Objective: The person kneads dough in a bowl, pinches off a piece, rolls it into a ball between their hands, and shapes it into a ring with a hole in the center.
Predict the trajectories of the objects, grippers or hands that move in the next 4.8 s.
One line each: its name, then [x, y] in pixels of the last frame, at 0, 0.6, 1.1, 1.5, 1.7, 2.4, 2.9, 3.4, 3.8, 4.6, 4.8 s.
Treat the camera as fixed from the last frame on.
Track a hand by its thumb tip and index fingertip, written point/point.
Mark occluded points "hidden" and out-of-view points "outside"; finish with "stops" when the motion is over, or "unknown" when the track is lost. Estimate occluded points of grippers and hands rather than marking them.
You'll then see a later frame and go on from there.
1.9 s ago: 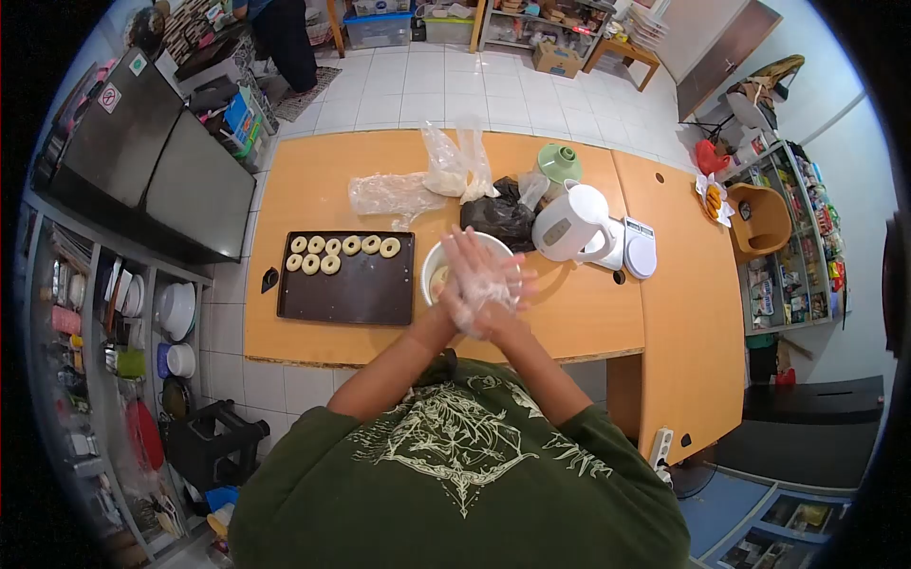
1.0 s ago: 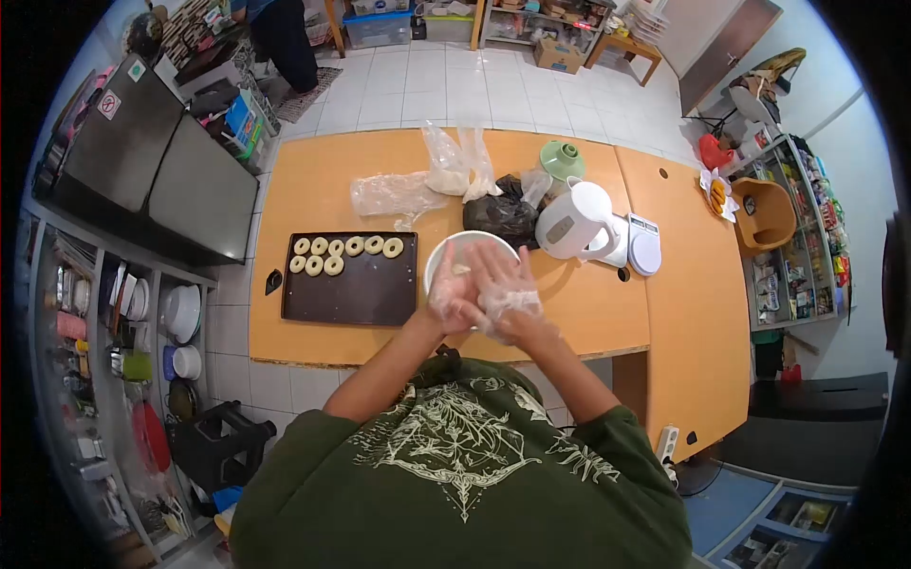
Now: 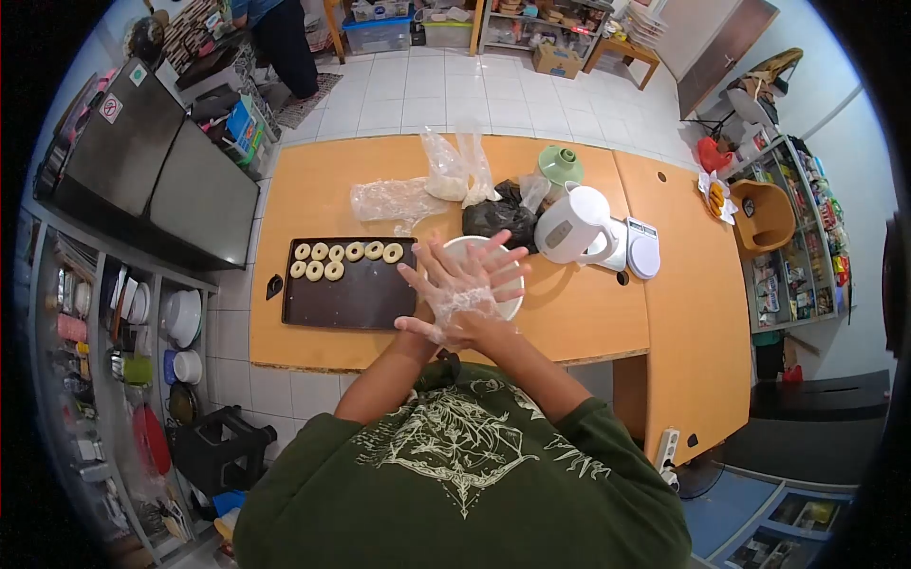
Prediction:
left hand: [422, 236]/[503, 230] [429, 230]/[484, 222] [446, 247]/[470, 229] [449, 253]/[458, 216] [429, 239]/[442, 197] [425, 243]/[426, 195] [418, 226]/[436, 197] [430, 237]/[475, 226] [427, 243]/[503, 239] [406, 228]/[481, 213] [430, 233]/[494, 222]
right hand: [404, 322]/[407, 259] [450, 254]/[450, 197] [485, 243]/[473, 207] [525, 229]/[488, 202] [515, 238]/[494, 209] [520, 266]/[513, 205] [470, 281]/[501, 212] [446, 280]/[490, 204] [444, 295]/[476, 206] [482, 300]/[500, 199] [476, 264]/[493, 190]

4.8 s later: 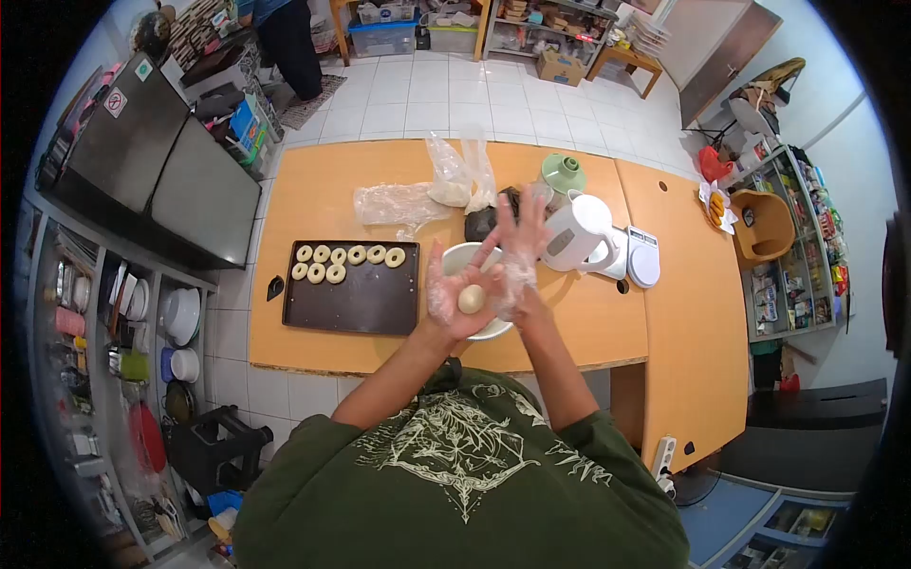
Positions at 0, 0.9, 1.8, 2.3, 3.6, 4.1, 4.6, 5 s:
small piece of pale dough: [471, 299] [491, 294] hidden hidden hidden hidden hidden [476, 288]
left hand: [436, 239]/[499, 229] [467, 253]/[479, 227] [453, 244]/[510, 229] [448, 238]/[497, 226] [434, 245]/[497, 231] [429, 241]/[482, 219] [442, 243]/[488, 242] [430, 238]/[490, 236]
right hand: [483, 272]/[499, 198] [535, 237]/[520, 205] [445, 273]/[459, 217] [459, 263]/[465, 219] [451, 286]/[460, 223] [440, 284]/[453, 230] [449, 280]/[468, 233] [443, 298]/[456, 233]

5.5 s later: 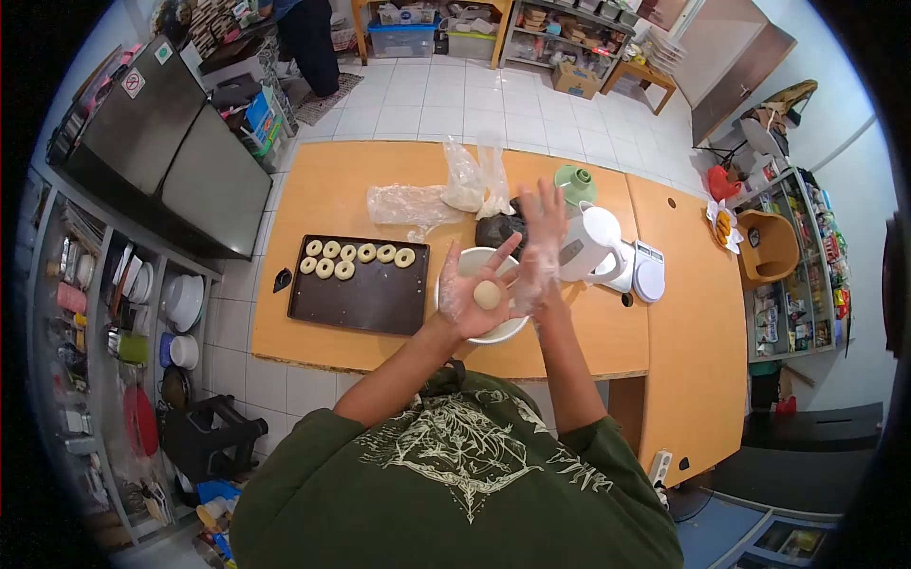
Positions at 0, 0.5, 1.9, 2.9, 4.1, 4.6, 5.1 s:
left hand: [454, 240]/[519, 239] [475, 256]/[496, 242] [438, 234]/[483, 215] [465, 244]/[515, 223] [449, 228]/[500, 230] [454, 273]/[500, 216] [458, 233]/[502, 224]
right hand: [524, 254]/[522, 190] [489, 243]/[497, 209] [464, 271]/[469, 226] [445, 286]/[457, 229] [471, 274]/[489, 230] [457, 277]/[473, 221] [473, 263]/[478, 224]

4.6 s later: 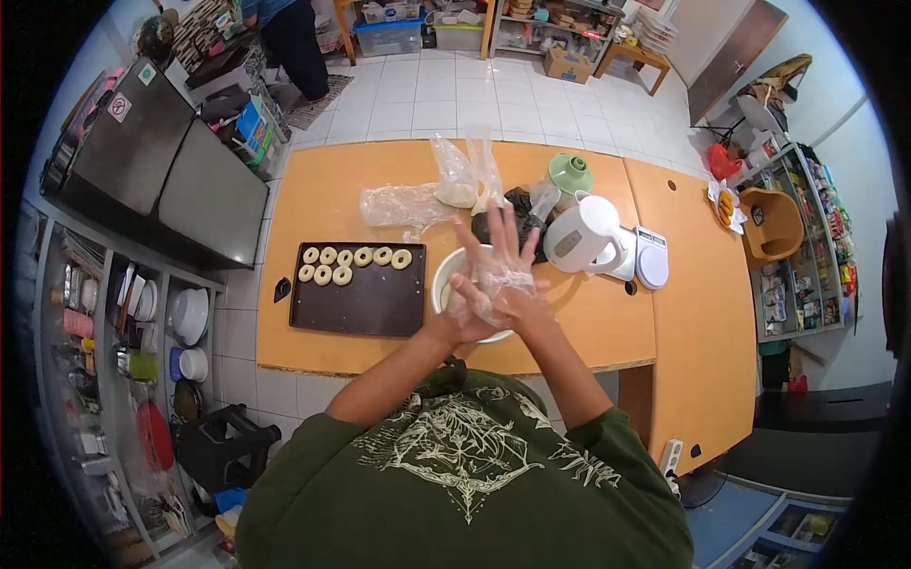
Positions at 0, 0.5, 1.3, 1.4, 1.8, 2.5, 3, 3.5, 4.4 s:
left hand: [443, 279]/[487, 216] [446, 236]/[493, 222] [408, 264]/[469, 218] [425, 236]/[484, 231] [441, 239]/[505, 228] [417, 226]/[453, 200] [511, 301]/[499, 215] [526, 328]/[503, 225] [406, 243]/[473, 226]
right hand: [447, 282]/[460, 222] [462, 266]/[466, 224] [433, 287]/[434, 241] [430, 302]/[429, 253] [442, 272]/[444, 221] [492, 284]/[477, 227] [527, 258]/[480, 231] [526, 246]/[484, 222] [454, 330]/[466, 269]

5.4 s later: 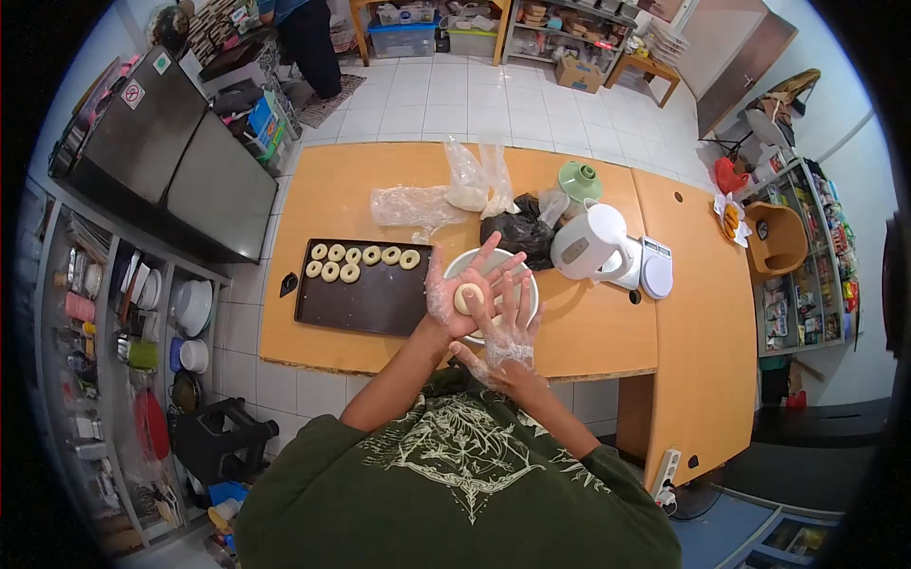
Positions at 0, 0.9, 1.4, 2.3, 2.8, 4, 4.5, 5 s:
left hand: [432, 241]/[500, 234] [438, 245]/[501, 237] [434, 244]/[502, 237] [438, 250]/[504, 243] [437, 253]/[499, 246] [435, 249]/[507, 242] [442, 259]/[508, 257] [427, 246]/[495, 238]

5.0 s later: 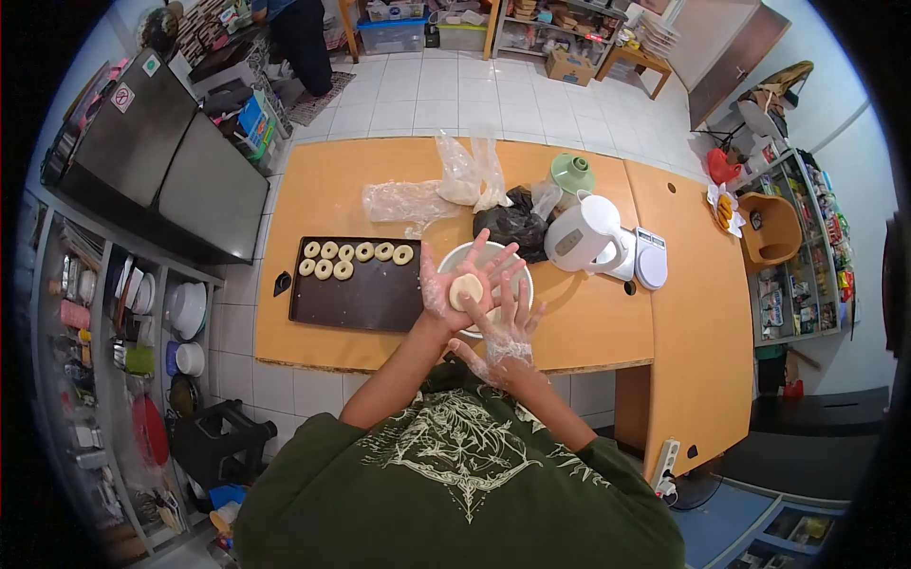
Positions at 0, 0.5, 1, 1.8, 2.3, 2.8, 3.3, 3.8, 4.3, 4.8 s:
small piece of pale dough: [465, 292] [468, 294] [470, 298] [466, 294] [468, 297] [468, 299] [461, 296] [464, 300] [473, 310] [465, 304]
left hand: [420, 241]/[489, 231] [425, 239]/[497, 232] [432, 243]/[503, 239] [422, 246]/[492, 235] [426, 245]/[496, 238] [429, 249]/[496, 242] [420, 246]/[488, 236] [425, 246]/[495, 240] [438, 256]/[506, 255] [417, 254]/[482, 243]
right hand: [450, 346]/[463, 297] [462, 333]/[475, 284] [461, 328]/[476, 281] [453, 340]/[464, 296] [463, 325]/[477, 281] [460, 330]/[468, 288] [469, 335]/[475, 295] [463, 337]/[473, 304] [462, 344]/[480, 304] [451, 341]/[470, 295]

